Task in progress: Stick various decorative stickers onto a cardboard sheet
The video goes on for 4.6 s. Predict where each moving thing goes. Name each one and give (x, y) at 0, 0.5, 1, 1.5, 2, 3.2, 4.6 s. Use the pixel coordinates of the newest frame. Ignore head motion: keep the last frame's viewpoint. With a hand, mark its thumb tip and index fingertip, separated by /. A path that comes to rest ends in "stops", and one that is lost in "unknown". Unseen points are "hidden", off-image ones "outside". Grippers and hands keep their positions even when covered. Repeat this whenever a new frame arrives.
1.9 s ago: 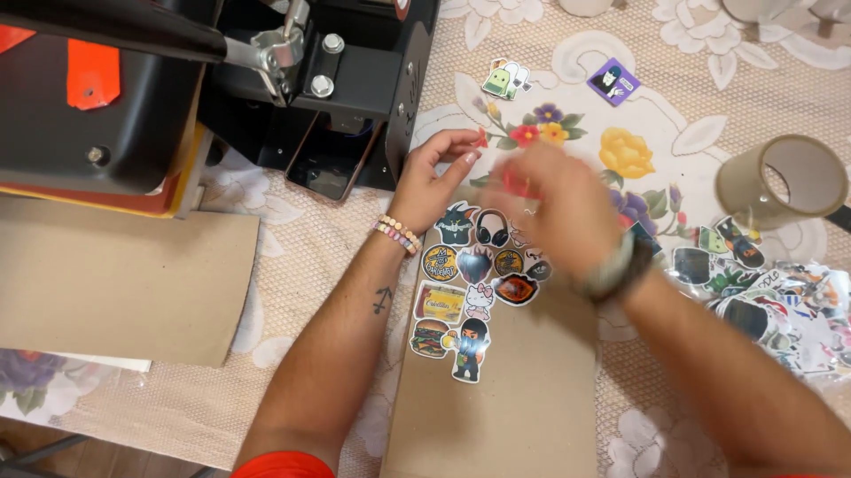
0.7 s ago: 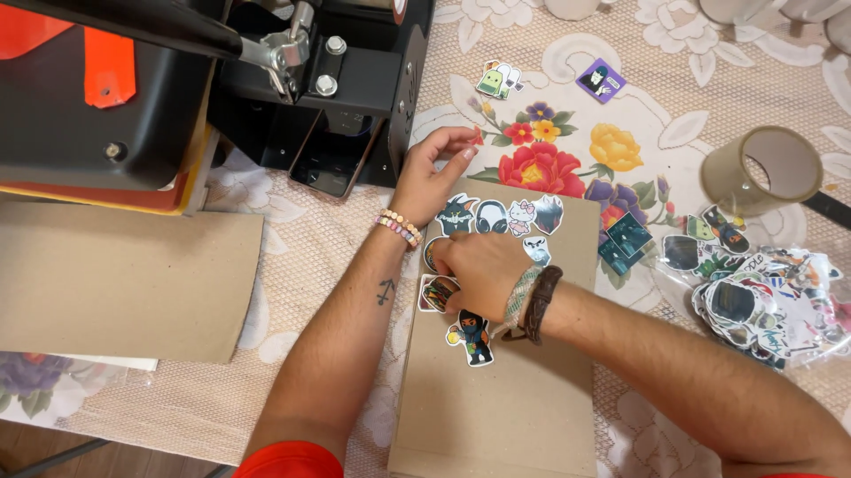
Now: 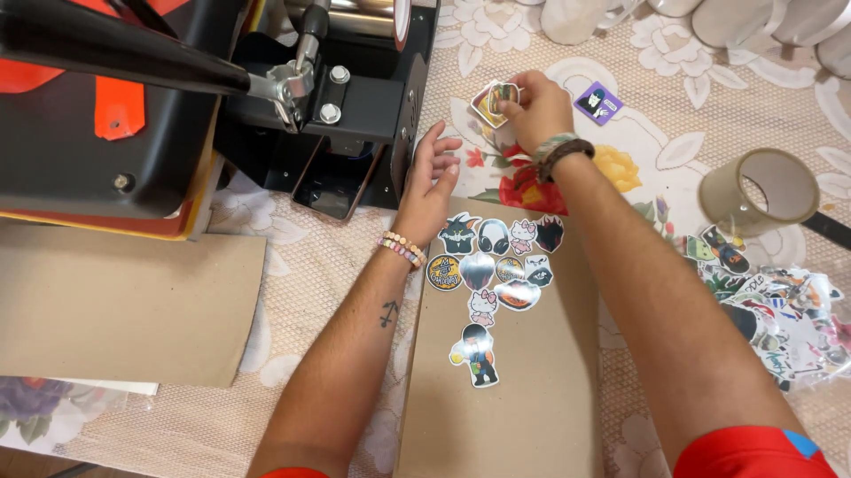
spiky black-haired character sticker: (549, 234) (549, 234) (550, 232) (524, 236) (477, 269) (480, 180) (484, 182)
dark pink-edged head sticker: (477, 271) (477, 271) (477, 271) (477, 271) (475, 273) (481, 182) (485, 184)
black and white face sticker: (537, 271) (537, 271) (537, 271) (537, 271) (537, 271) (537, 271) (496, 289)
left hand: (453, 168)/(444, 124) (453, 170)/(442, 123) (453, 170)/(444, 123) (455, 169)/(448, 123) (456, 168)/(450, 122) (484, 184)/(485, 175) (487, 190)/(489, 177)
right hand: (502, 104)/(509, 90) (523, 152)/(528, 118) (554, 250)/(556, 214) (533, 242)/(528, 224) (481, 288)/(481, 252) (530, 240)/(530, 212) (488, 308)/(490, 296)

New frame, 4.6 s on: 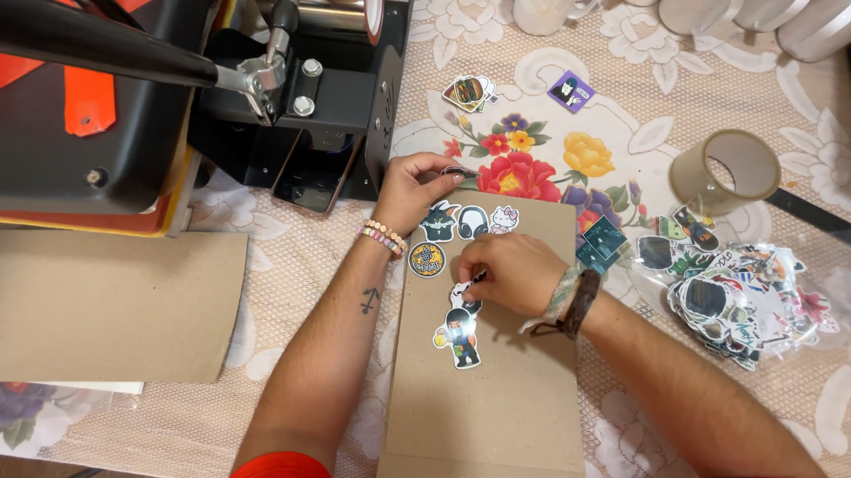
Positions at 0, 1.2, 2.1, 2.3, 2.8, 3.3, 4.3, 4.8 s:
black and white face sticker: (473, 276) (494, 155) (511, 151) (511, 151) hidden hidden hidden hidden
white Hello Kitty sticker: (461, 293) (488, 158) hidden hidden hidden hidden hidden hidden
pink Hello Kitty sticker: (504, 219) (504, 219) (502, 221) (508, 223) (510, 153) (511, 152) hidden hidden
headphones sticker: (473, 222) (473, 222) (473, 222) (473, 222) (473, 222) (478, 223) (511, 152) (509, 153)
ninja sticker: (460, 337) (460, 337) (460, 337) (460, 337) (460, 337) (460, 337) (486, 158) (466, 155)
left hand: (462, 180)/(463, 168) (459, 165)/(459, 154) (454, 160)/(460, 151) (454, 161)/(461, 151) (450, 162)/(458, 153) (451, 159)/(461, 151) (453, 155)/(461, 151) (450, 161)/(450, 170)
right hand: (466, 295)/(469, 284) (503, 156)/(506, 140) (505, 236)/(499, 209) (509, 232)/(513, 212) (491, 172)/(501, 148) (480, 228)/(482, 206) (517, 155)/(516, 141) (524, 149)/(529, 130)

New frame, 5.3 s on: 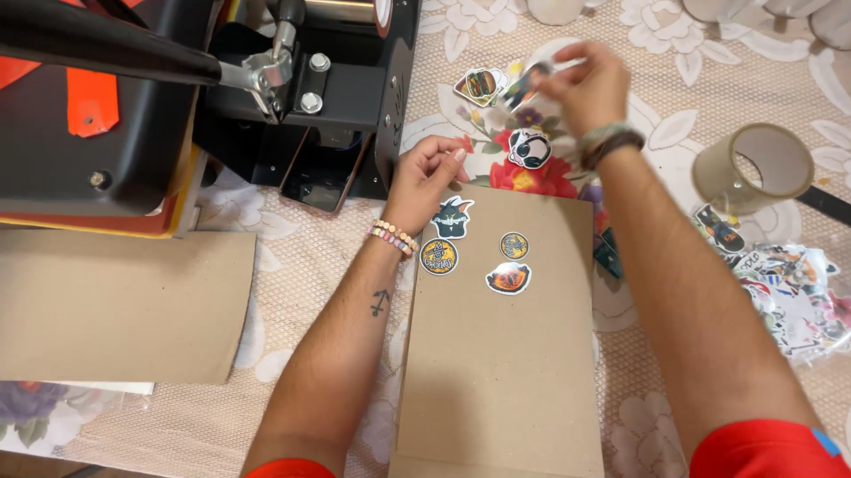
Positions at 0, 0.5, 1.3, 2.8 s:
ninja sticker: (524, 86) (535, 60) (544, 60) (544, 60)
large round yellow sticker: (439, 256) (439, 256) (503, 241) (651, 64)
small round yellow sticker: (513, 244) (513, 244) (513, 244) (651, 64)
left hand: (462, 154)/(466, 154) (431, 137)/(450, 129) (416, 132)/(448, 120) (413, 126)/(449, 121)
right hand: (529, 83)/(550, 66) (519, 60)/(535, 50) (503, 261)/(502, 227) (663, 64)/(661, 59)

